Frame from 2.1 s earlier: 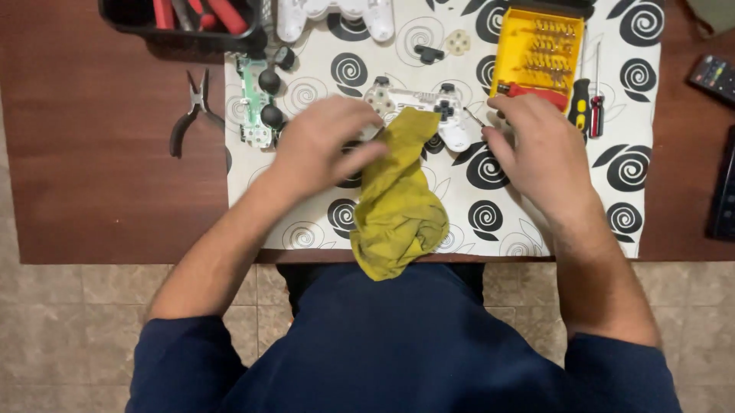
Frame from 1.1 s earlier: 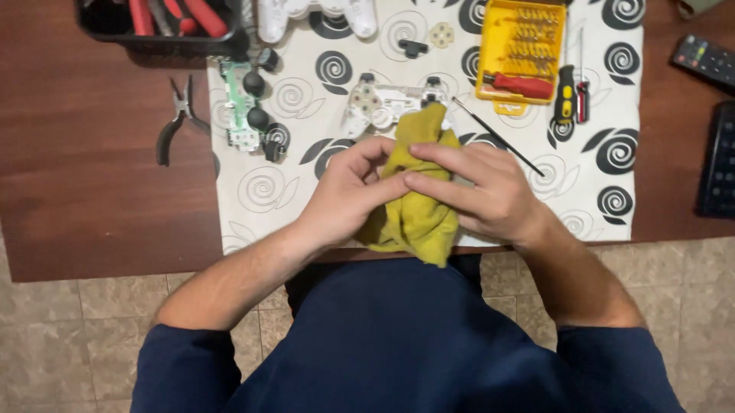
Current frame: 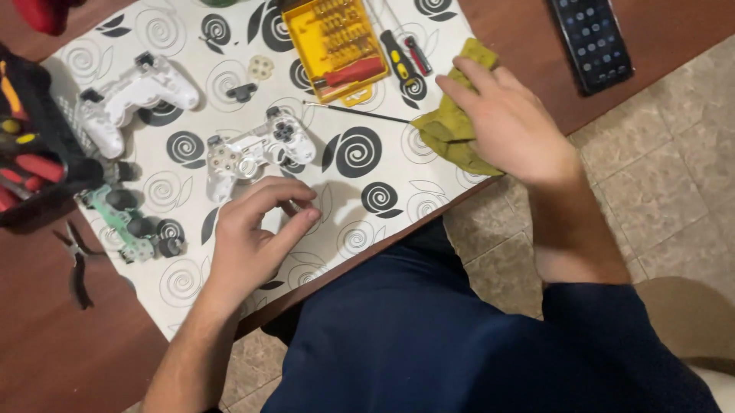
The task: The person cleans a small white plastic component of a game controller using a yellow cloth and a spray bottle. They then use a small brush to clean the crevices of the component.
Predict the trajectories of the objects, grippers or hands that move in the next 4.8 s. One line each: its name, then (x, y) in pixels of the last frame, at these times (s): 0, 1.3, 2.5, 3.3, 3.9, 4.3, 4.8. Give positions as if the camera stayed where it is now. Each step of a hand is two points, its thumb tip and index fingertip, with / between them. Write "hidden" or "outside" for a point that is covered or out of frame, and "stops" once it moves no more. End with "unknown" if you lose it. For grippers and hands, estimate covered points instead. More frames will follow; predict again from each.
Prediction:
yellow cloth: (457, 120) (500, 84) stops
translucent four-lobed rubber button pad: (223, 158) (223, 158) (229, 178) (235, 178) (235, 180) (244, 168) (256, 150)
white controller front shell with buttons: (257, 150) (234, 155) (207, 170) (188, 174) (164, 176) (139, 178) (65, 204)
left hand: (316, 210)/(312, 203) (217, 175)/(187, 150) (216, 183)/(207, 162) (230, 182)/(217, 171) (229, 182)/(214, 174) (223, 180)/(213, 185) (221, 161)/(214, 145)
right hand: (486, 137)/(443, 76) (293, 184)/(246, 117) (289, 189)/(245, 131) (284, 194)/(243, 130) (286, 194)/(246, 128) (283, 194)/(244, 127) (270, 177)/(247, 139)

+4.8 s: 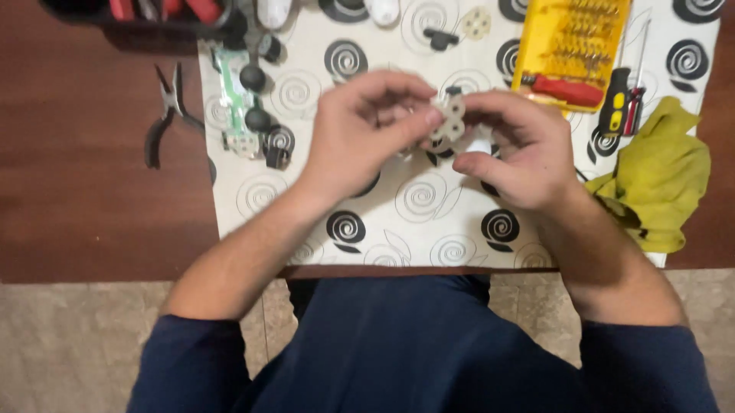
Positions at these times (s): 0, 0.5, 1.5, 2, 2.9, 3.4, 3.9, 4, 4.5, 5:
translucent four-lobed rubber button pad: (446, 122) (479, 168) (537, 167) (526, 184) (531, 168) (532, 147) (535, 128) (537, 133) (542, 133) (538, 162)
left hand: (432, 124)/(431, 100) (461, 183)/(463, 140) (501, 180)/(525, 151) (499, 191)/(503, 156) (506, 183)/(524, 141) (510, 157)/(520, 129) (507, 165)/(524, 83) (511, 174)/(527, 87) (510, 172)/(518, 97) (502, 233)/(544, 184)
right hand: (449, 161)/(454, 109) (501, 174)/(513, 152) (528, 217)/(560, 133) (535, 200)/(543, 163) (536, 184)/(548, 128) (539, 140)/(546, 107) (555, 169)/(550, 120) (562, 177)/(551, 124) (561, 161)/(556, 119) (533, 179)/(553, 137)

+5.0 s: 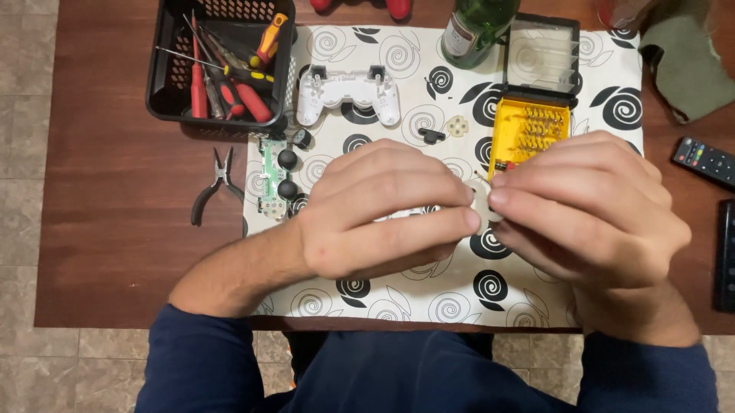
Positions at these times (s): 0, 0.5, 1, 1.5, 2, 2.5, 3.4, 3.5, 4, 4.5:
translucent four-lobed rubber button pad: (481, 204) (471, 221) (473, 227) (476, 229) (472, 219) (487, 225) (487, 236) (487, 236) (485, 236) (482, 242)
left hand: (457, 239)/(480, 212) (456, 232)/(461, 241) (458, 237)/(459, 239) (439, 236)/(464, 226) (444, 225)/(455, 218) (460, 262)/(461, 260) (463, 290)/(461, 289) (462, 290)/(461, 289) (450, 300)/(460, 295) (455, 307)/(464, 298)
right hand: (484, 218)/(493, 192) (496, 232)/(484, 213) (485, 241)/(480, 217) (470, 247)/(476, 224) (499, 245)/(492, 231) (503, 249)/(506, 221) (497, 259)/(512, 230) (499, 257)/(512, 231) (513, 243)/(509, 229) (510, 223)/(510, 231)

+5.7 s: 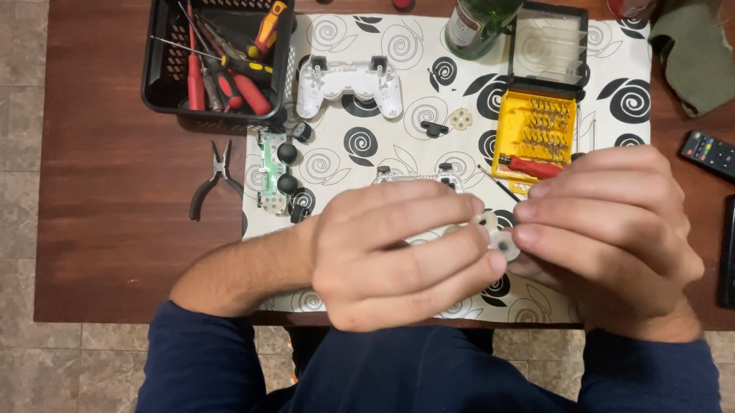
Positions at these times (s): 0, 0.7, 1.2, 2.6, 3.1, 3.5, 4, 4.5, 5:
translucent four-lobed rubber button pad: (496, 235) (490, 243) (476, 232) (484, 223) (487, 245) (496, 234) (495, 236) (489, 232) (495, 225)
left hand: (496, 266)/(495, 260) (474, 267)/(478, 255) (480, 253)/(479, 246) (466, 216)/(465, 207) (458, 250)/(487, 226) (456, 253)/(489, 230) (463, 248)/(487, 229) (468, 240)/(471, 232) (473, 247)/(489, 228)
right hand: (512, 257)/(513, 231) (493, 269)/(505, 241) (502, 237)/(491, 236) (478, 253)/(483, 231) (494, 259)/(499, 226) (500, 242)/(495, 237) (512, 241)/(501, 248) (504, 241)/(504, 207) (516, 207)/(502, 219)

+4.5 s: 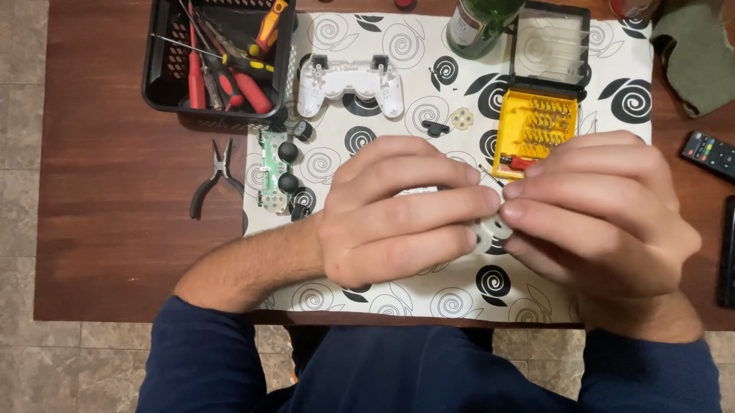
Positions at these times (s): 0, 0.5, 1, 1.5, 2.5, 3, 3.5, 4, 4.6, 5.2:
translucent four-lobed rubber button pad: (491, 229) (497, 222) (480, 235) (484, 239) (490, 221) (498, 212) (504, 185) (516, 192) (512, 196) (515, 198)
left hand: (470, 237)/(473, 230) (476, 244)/(492, 225) (465, 270)/(468, 236) (473, 261)/(470, 234) (469, 246)/(475, 229) (464, 234)/(476, 223) (484, 200)/(475, 175) (490, 224)/(497, 155) (492, 215)/(487, 179) (494, 220)/(491, 169)
right hand: (506, 239)/(506, 205) (518, 205)/(504, 217) (502, 227)/(486, 236) (509, 240)/(489, 245) (502, 236)/(493, 240) (501, 233)/(510, 230) (507, 199)/(541, 163) (537, 231)/(546, 160) (509, 221)/(530, 165) (511, 233)/(523, 168)

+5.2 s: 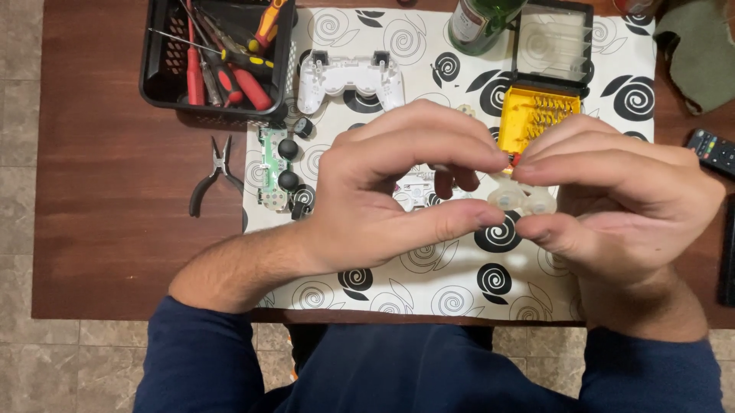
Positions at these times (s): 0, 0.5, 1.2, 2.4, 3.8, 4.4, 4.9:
translucent four-lobed rubber button pad: (520, 197) (519, 200) (526, 197) (507, 200) (507, 208) (505, 200) (495, 196)
left hand: (500, 220)/(498, 168) (499, 222)/(499, 179) (489, 200)/(495, 191) (497, 217)/(494, 166) (502, 220)/(503, 176) (504, 213)/(504, 169) (501, 208)/(501, 161)
right hand: (516, 232)/(528, 167) (512, 230)/(528, 171) (512, 219)/(544, 170) (519, 223)/(525, 178) (526, 226)/(525, 195) (541, 218)/(553, 177) (530, 200)/(573, 156)

